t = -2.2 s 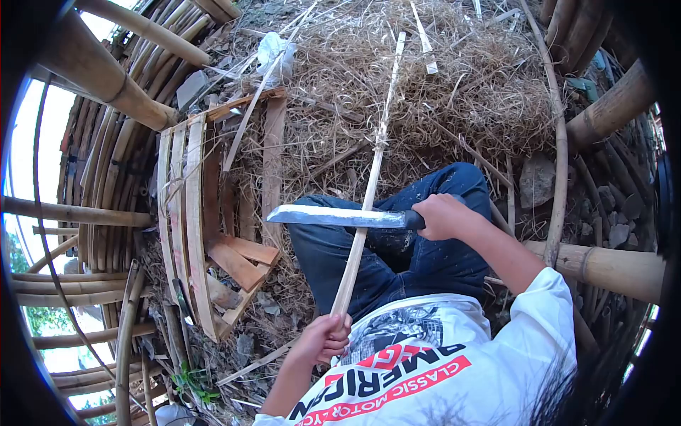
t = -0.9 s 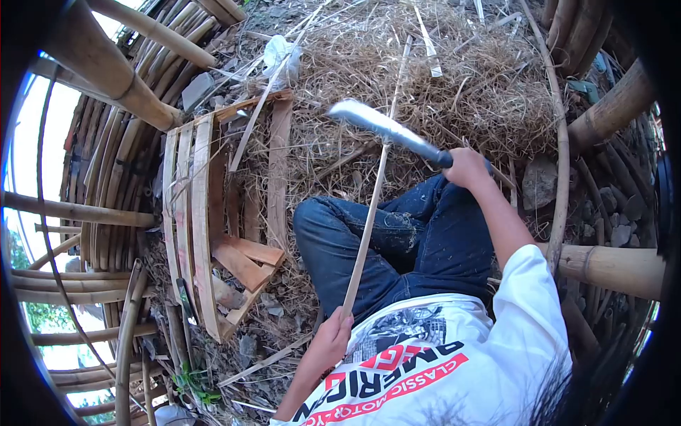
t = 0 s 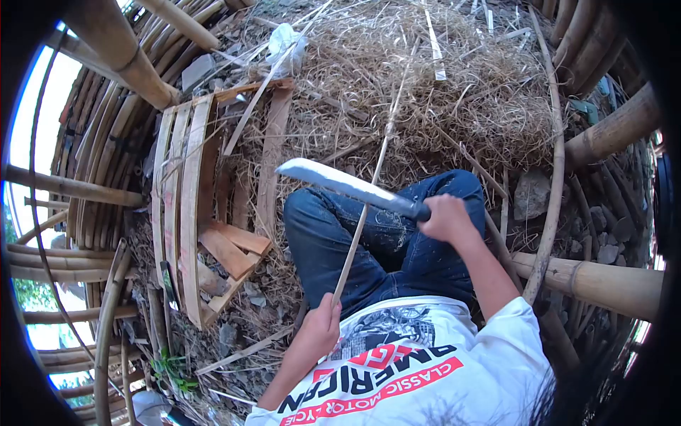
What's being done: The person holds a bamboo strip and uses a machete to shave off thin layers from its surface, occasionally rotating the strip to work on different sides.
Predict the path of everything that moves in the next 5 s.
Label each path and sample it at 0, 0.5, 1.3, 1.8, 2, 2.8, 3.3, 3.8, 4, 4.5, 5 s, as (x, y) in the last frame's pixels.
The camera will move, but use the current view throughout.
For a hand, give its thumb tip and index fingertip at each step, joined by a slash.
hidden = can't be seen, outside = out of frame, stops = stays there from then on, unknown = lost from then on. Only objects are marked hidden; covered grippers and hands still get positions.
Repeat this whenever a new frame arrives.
machete with black handle: (356, 189) (352, 196) (329, 241) (347, 194) (321, 233) (352, 181) (346, 181) (353, 172) (360, 164) (365, 143) (375, 130)
long pale bamboo strip: (377, 176) (370, 186) (372, 202) (372, 206) (369, 214) (376, 212) stops
left hand: (338, 304)/(338, 307) (343, 298)/(337, 299) (351, 301)/(339, 294) (353, 307)/(343, 297) (351, 307)/(342, 296) (352, 318)/(343, 309) (349, 317)/(341, 306) stops
right hand: (421, 216)/(428, 210) (394, 251)/(408, 244) (387, 278)/(400, 271) (397, 246)/(415, 246) (382, 271)/(402, 267) (395, 221)/(416, 228) (393, 218)/(412, 224) (393, 208)/(413, 218) (399, 198)/(418, 205) (404, 176)/(422, 181) (400, 168)/(419, 178)

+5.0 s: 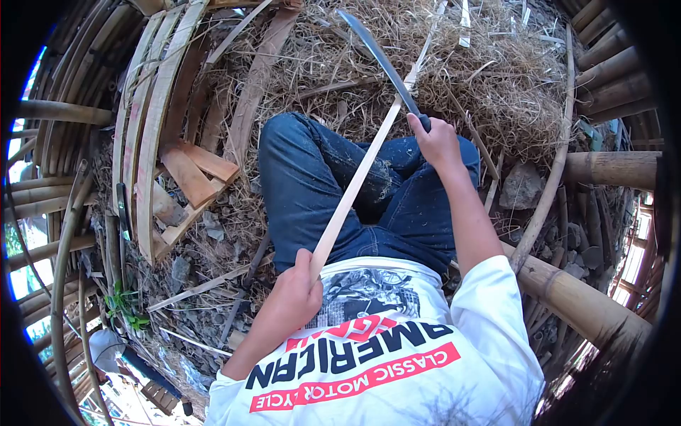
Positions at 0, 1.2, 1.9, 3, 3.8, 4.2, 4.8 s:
machete with black handle: (388, 67) (423, 78) (317, 167) (294, 236) (336, 164) (326, 171) (422, 107)
long pale bamboo strip: (373, 149) (366, 147) (366, 153) (377, 179) (367, 195) (374, 187) (372, 191)
left hand: (317, 275)/(310, 260) (315, 268)/(311, 261) (325, 252)/(309, 247) (333, 256)/(343, 263) (335, 250)/(345, 270) (335, 254)/(343, 272) (332, 256)/(340, 274)
right hand: (408, 114)/(422, 131) (435, 126)/(454, 142) (381, 231)/(389, 224) (374, 274)/(383, 265) (402, 221)/(411, 219) (400, 220)/(408, 216) (441, 149)/(448, 150)

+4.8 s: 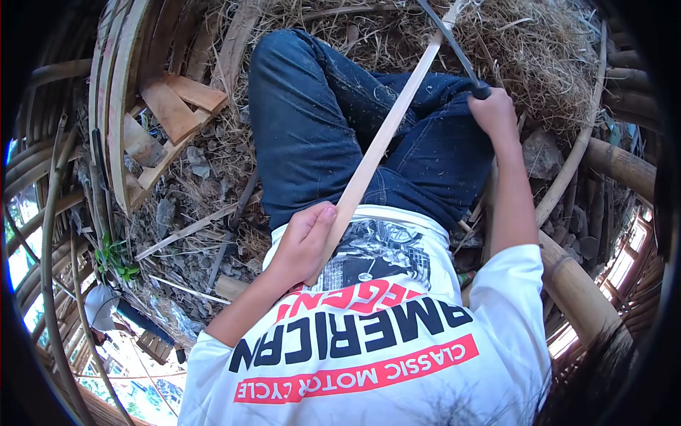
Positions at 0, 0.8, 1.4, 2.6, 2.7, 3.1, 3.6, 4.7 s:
machete with black handle: (452, 43) (298, 169) (346, 101) (310, 123) (302, 141) (297, 162) (328, 107) (432, 21)
long pale bamboo strip: (389, 126) (390, 132) (382, 139) (373, 127) (378, 126) (379, 119) (381, 116) (385, 115)
left hand: (333, 203)/(340, 224) (340, 202)/(348, 211) (337, 208)/(332, 226) (329, 193)/(330, 218) (331, 191)/(333, 218) (332, 184)/(337, 212) (331, 191)/(334, 217) (327, 197)/(331, 223)
right hand: (469, 93)/(475, 95) (393, 224)/(404, 218) (427, 159)/(435, 158) (395, 185)/(407, 181) (394, 196)/(407, 189) (396, 195)/(409, 185) (423, 155)/(433, 153) (472, 69)/(483, 67)

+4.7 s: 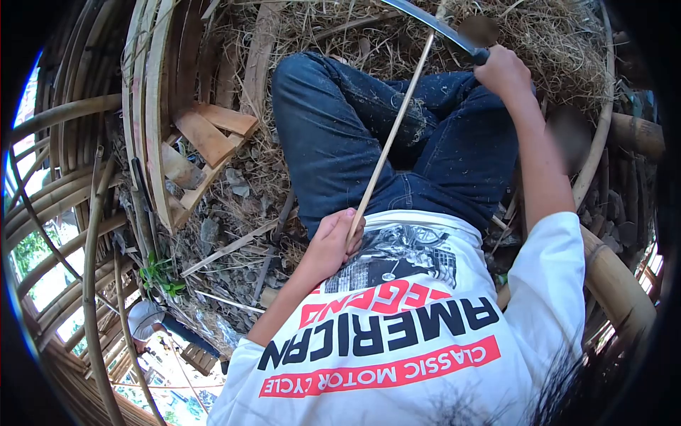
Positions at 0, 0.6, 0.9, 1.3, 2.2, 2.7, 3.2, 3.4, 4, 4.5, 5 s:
machete with black handle: (431, 21) (408, 32) (336, 102) (313, 163) (340, 108) (412, 49) (437, 38) (354, 79) (316, 155) (328, 125) (375, 67)
long pale bamboo strip: (398, 121) (390, 118) (391, 114) (391, 119) (395, 112) (399, 125) (388, 125) (381, 128) (378, 134) stops
left hand: (353, 205)/(359, 229) (351, 198)/(356, 221) (353, 198)/(354, 219) (353, 193)/(360, 217) (352, 195)/(360, 220) (354, 203)/(358, 226) (346, 196)/(351, 227) (347, 193)/(346, 222) (349, 192)/(345, 219) unknown
right hand: (479, 62)/(490, 58) (432, 82)/(459, 90) (396, 158)/(430, 159) (381, 203)/(420, 193) (408, 146)/(446, 149) (453, 79)/(482, 93) (437, 66)/(461, 89) (402, 132)/(431, 145) (376, 185)/(416, 183) (385, 156)/(422, 161) (409, 102)/(444, 113)

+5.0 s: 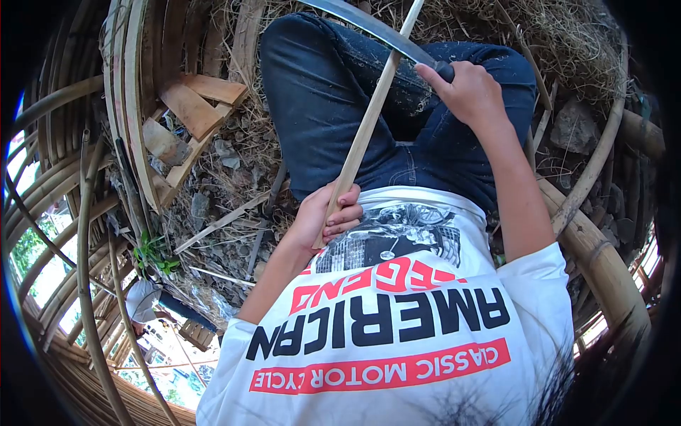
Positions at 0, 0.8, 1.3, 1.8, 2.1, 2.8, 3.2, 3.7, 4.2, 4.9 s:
machete with black handle: (378, 29) (413, 28) (315, 125) (333, 84) (338, 57) outside (372, 20) outside outside (369, 25)
long pale bamboo strip: (379, 98) (382, 100) (390, 102) (388, 83) (378, 102) (386, 87) (390, 77) (399, 52) (406, 45) (391, 72)
right hand: (416, 68)/(453, 83) (428, 68)/(456, 88) (406, 176)/(419, 168) (436, 126)/(442, 118) (438, 103)/(446, 94) (465, 31)/(477, 28) (443, 90)/(456, 82) (472, 38)/(478, 33) (476, 33)/(484, 32) (445, 90)/(461, 86)

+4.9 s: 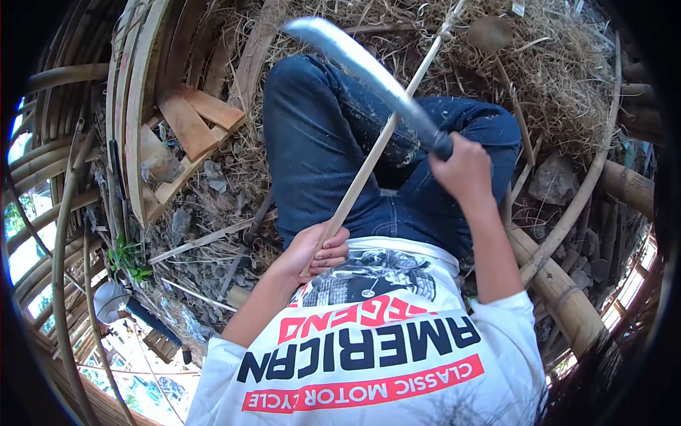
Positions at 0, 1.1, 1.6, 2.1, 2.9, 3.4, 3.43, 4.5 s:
machete with black handle: (375, 77) (314, 159) (345, 119) (469, 57) (326, 148) (320, 152) (321, 149) (320, 140)
long pale bamboo strip: (388, 129) (394, 159) (385, 166) (397, 157) (391, 151) (390, 151) (390, 152) (383, 148)
left hand: (339, 219)/(321, 243) (346, 216)/(348, 247) (344, 216)/(344, 248) (343, 227)/(347, 246) (352, 225)/(332, 235) (359, 228)/(338, 236) (359, 227)/(338, 236) (339, 219)/(336, 241)
right hand: (435, 148)/(450, 145) (402, 220)/(410, 213) (422, 177)/(431, 174) (485, 107)/(495, 110) (415, 214)/(425, 211) (412, 207)/(420, 205) (412, 203)/(420, 201) (403, 199)/(412, 198)

